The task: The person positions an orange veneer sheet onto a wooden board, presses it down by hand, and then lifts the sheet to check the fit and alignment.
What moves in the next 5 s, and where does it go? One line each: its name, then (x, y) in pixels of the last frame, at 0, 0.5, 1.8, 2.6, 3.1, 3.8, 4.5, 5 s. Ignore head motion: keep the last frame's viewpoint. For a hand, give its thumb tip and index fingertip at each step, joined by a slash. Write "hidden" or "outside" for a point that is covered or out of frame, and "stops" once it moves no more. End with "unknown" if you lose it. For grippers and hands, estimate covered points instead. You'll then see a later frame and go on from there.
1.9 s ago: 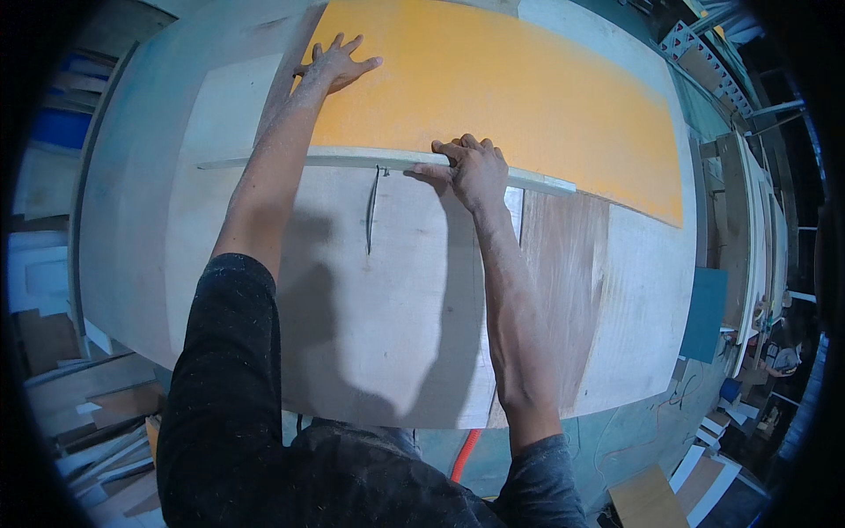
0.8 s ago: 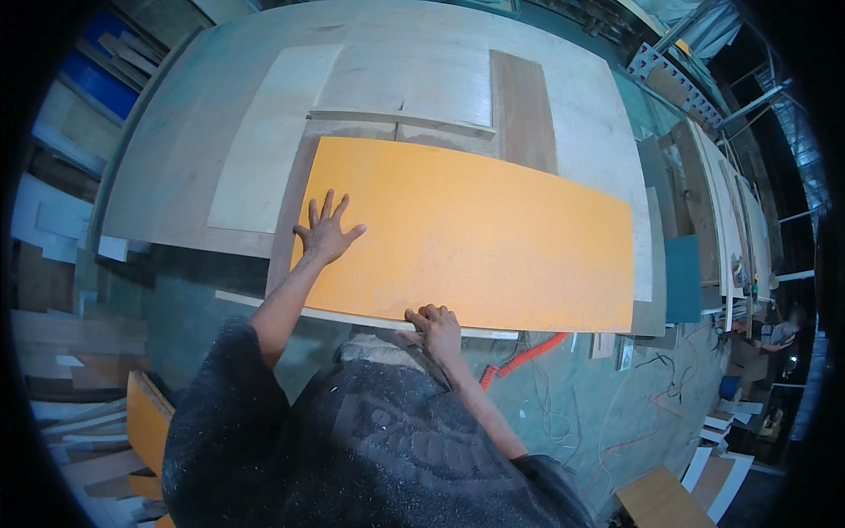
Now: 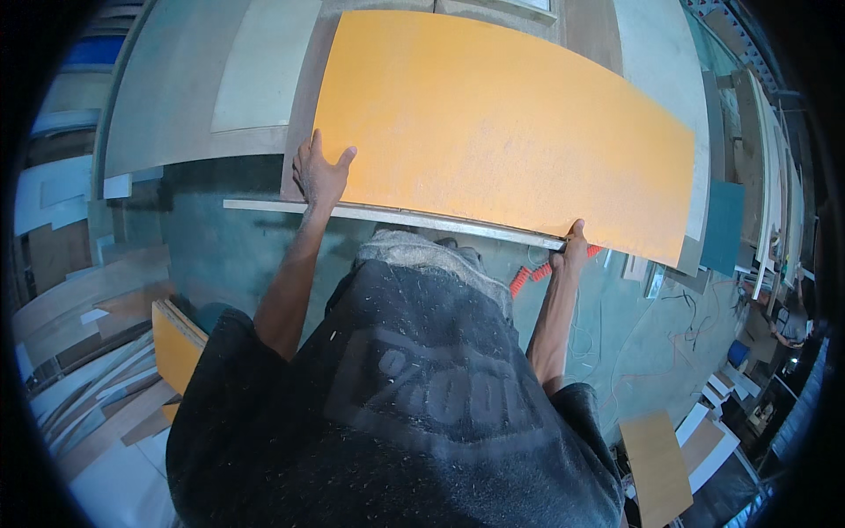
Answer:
orange veneered board: (508, 125) (509, 132) (510, 139) (515, 139) (524, 105) (538, 33) outside outside
wooden crosscut sled with fences: (393, 216) (396, 226) (395, 229) (397, 228) (399, 192) (424, 86) (439, 3) (437, 3)
left hand: (353, 154)/(318, 133) (360, 179)/(342, 149) (359, 177)/(344, 155) (379, 121)/(346, 87) (389, 88)/(364, 54) (406, 10)/outside outside outside
right hand: (582, 222)/(573, 213) (589, 230)/(581, 218) (591, 234)/(581, 223) (460, 251)/(492, 212) (452, 212)/(470, 167) (465, 103)/(485, 73) (474, 17)/(496, 4) (487, 21)/(506, 7)

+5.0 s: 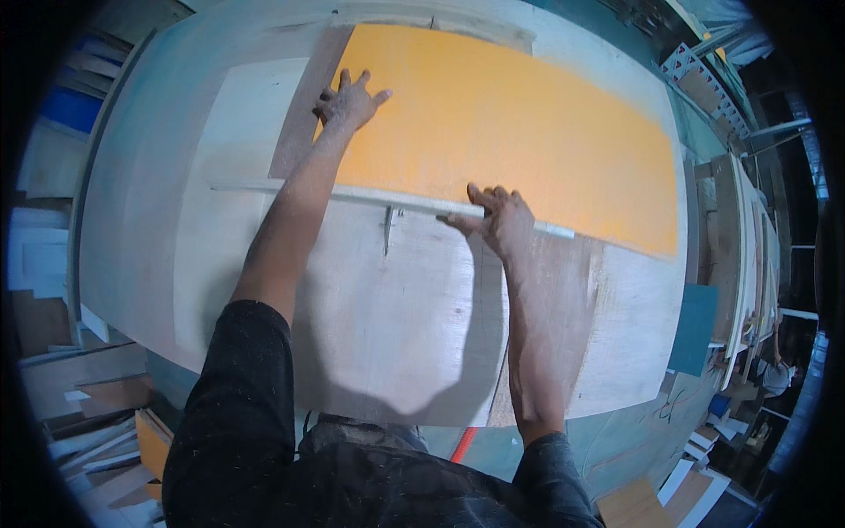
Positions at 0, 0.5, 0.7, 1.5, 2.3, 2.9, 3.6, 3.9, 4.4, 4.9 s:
orange veneered board: (518, 127) (494, 295) (483, 345) (469, 353) (473, 357) (475, 352) (484, 364) (495, 327) (519, 252) (517, 176)
wooden crosscut sled with fences: (393, 199) (371, 389) (364, 427) (362, 411) (363, 411) (362, 412) (365, 447) (372, 421) (384, 346) (390, 259)
left hand: (388, 93)/(363, 70) (351, 266)/(326, 231) (346, 320)/(319, 286) (304, 391)/(281, 382) (310, 404)/(297, 396) (305, 400)/(296, 399) (344, 358)/(330, 318) (349, 320)/(334, 277) (360, 231)/(347, 188) (377, 153)/(366, 115)
right hand: (451, 224)/(475, 192) (426, 402)/(442, 372) (421, 436)/(430, 413) (539, 411)/(528, 409) (547, 405)/(538, 393) (543, 409)/(536, 399) (394, 456)/(406, 426) (395, 431)/(413, 395) (402, 362)/(427, 318) (411, 278)/(438, 237)

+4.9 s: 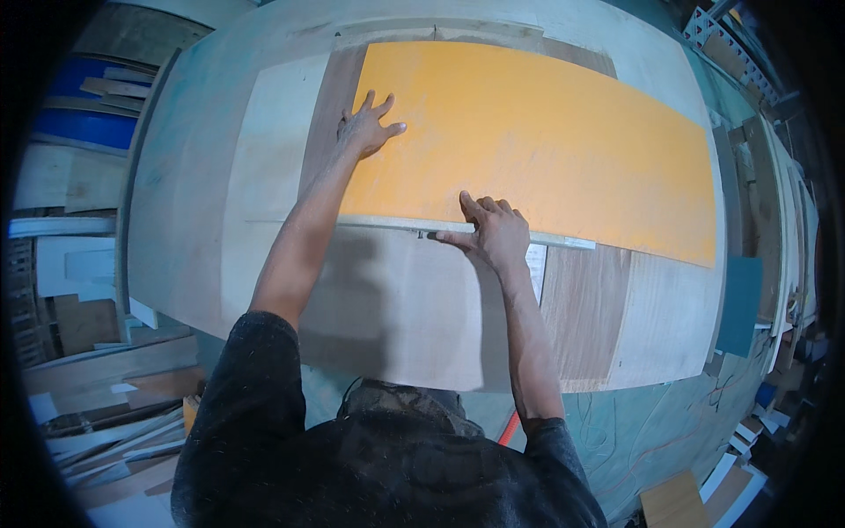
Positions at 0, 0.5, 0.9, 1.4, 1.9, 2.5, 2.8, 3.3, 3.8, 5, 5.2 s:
orange veneered board: (541, 139) (533, 80) (540, 77) (549, 193) (530, 320) (520, 323) (512, 327) (519, 323) (519, 324) (546, 277) (549, 249)
wooden crosscut sled with fences: (420, 224) (422, 149) (428, 146) (414, 283) (401, 399) (404, 385) (402, 388) (405, 388) (406, 391) (411, 371) (414, 348)
left hand: (405, 128)/(391, 95) (409, 73)/(393, 51) (416, 72)/(398, 52) (402, 181)/(383, 149) (390, 309)/(372, 275) (355, 356)/(333, 346) (349, 367)/(335, 356) (357, 371)/(343, 361) (351, 371)/(344, 368) (395, 266)/(380, 229) (396, 237)/(382, 200)
right hand: (440, 242)/(467, 202) (446, 161)/(472, 132) (456, 160)/(479, 132) (446, 299)/(467, 263) (436, 410)/(448, 383) (571, 387)/(564, 381) (575, 386)/(567, 372) (582, 385)/(577, 372) (579, 390)/(578, 378) (447, 384)/(461, 345) (447, 360)/(466, 319)

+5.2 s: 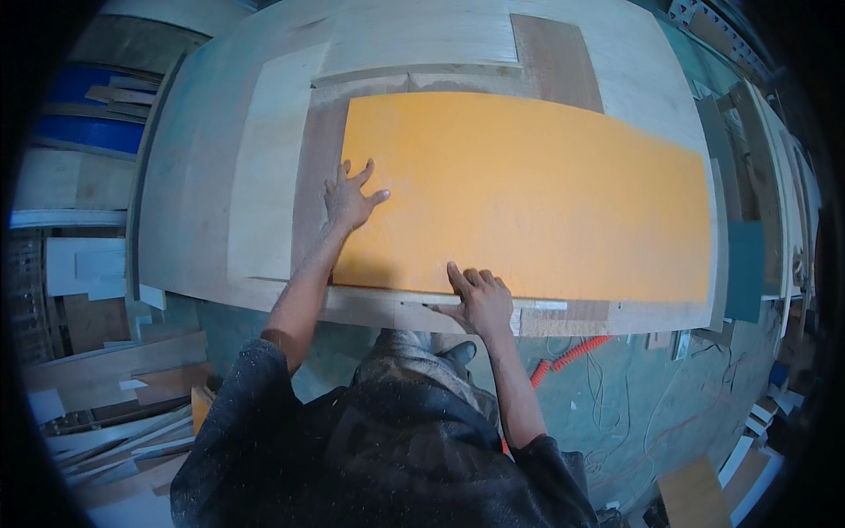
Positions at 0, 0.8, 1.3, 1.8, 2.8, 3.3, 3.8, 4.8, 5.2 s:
orange veneered board: (531, 193) (527, 133) (522, 78) (508, 53) (523, 248) (526, 274) (513, 276) (515, 277) (522, 278)
wooden crosscut sled with fences: (407, 297) (410, 220) (417, 143) (414, 117) (404, 349) (402, 366) (406, 355) (405, 359) (406, 363)
left hand: (387, 195)/(372, 162) (377, 133)/(373, 107) (389, 77)/(385, 60) (392, 62)/(388, 47) (380, 255)/(376, 226) (366, 287)/(350, 263) (355, 329)/(344, 318) (356, 332)/(351, 331) (361, 319)/(345, 312)
right hand: (439, 308)/(455, 265) (442, 230)/(461, 191) (446, 153)/(470, 132) (451, 128)/(470, 103) (452, 362)/(461, 328) (488, 359)/(505, 344) (587, 340)/(581, 329) (588, 346)/(584, 336) (578, 353)/(590, 353)

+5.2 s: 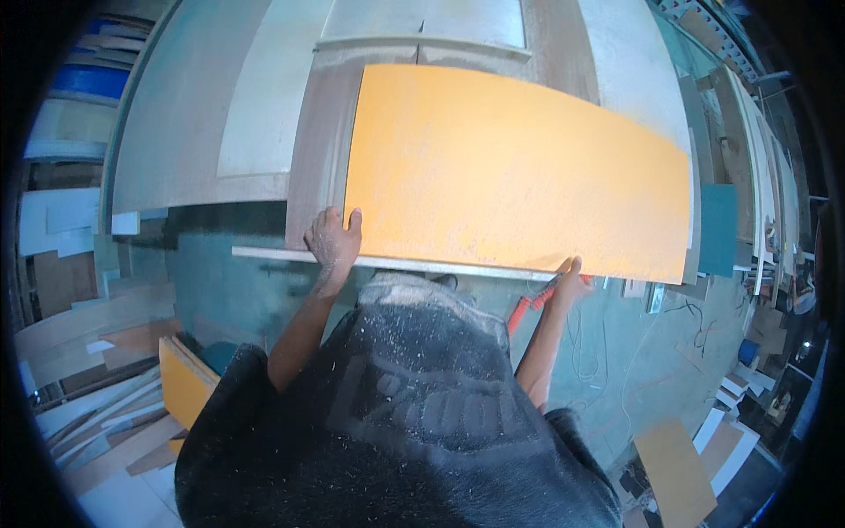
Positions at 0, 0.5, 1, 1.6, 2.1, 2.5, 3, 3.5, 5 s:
orange veneered board: (526, 172) (529, 171) (536, 118) (542, 77) (532, 40) (526, 16) (529, 9) (538, 50) (550, 80)
wooden crosscut sled with fences: (401, 264) (398, 270) (410, 203) (423, 132) (429, 85) (433, 51) (444, 34) (433, 103) (432, 118)
left hand: (360, 208)/(342, 202) (390, 157)/(385, 125) (393, 102)/(387, 75) (398, 54)/(394, 31) (407, 23)/(403, 6) (417, 3)/outside outside (416, 36)/(411, 16) (396, 57)/(396, 34)
right hand: (576, 260)/(586, 264) (444, 281)/(457, 236) (446, 212)/(463, 172) (451, 141)/(470, 110) (454, 91)/(473, 72) (461, 60)/(481, 50) (466, 44)/(486, 34) (467, 114)/(484, 90) (457, 129)/(476, 115)

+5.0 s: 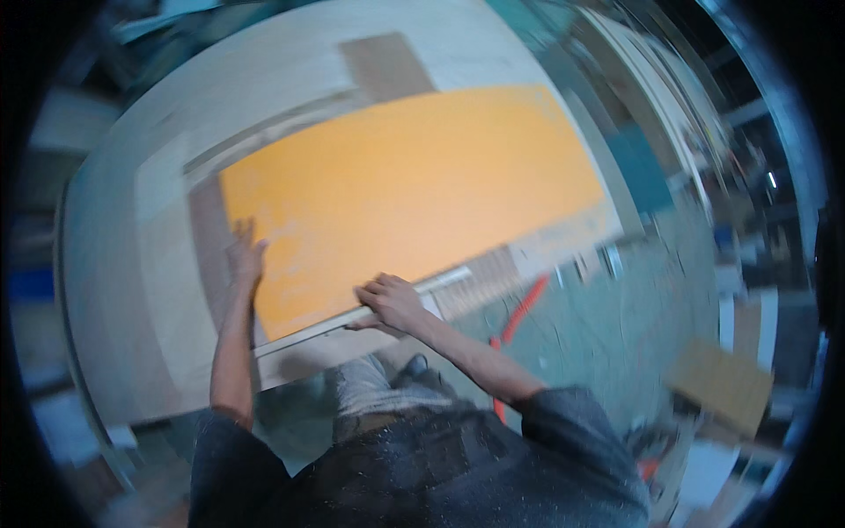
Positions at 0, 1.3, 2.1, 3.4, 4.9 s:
left hand: (265, 244)/(251, 219) (265, 254)/(251, 225) (268, 252)/(246, 228) (220, 243)/(240, 254) (220, 234)/(243, 227)
right hand: (356, 329)/(365, 297) (365, 338)/(365, 298) (427, 276)/(441, 265) (543, 237)/(528, 230) (595, 184)/(585, 179)

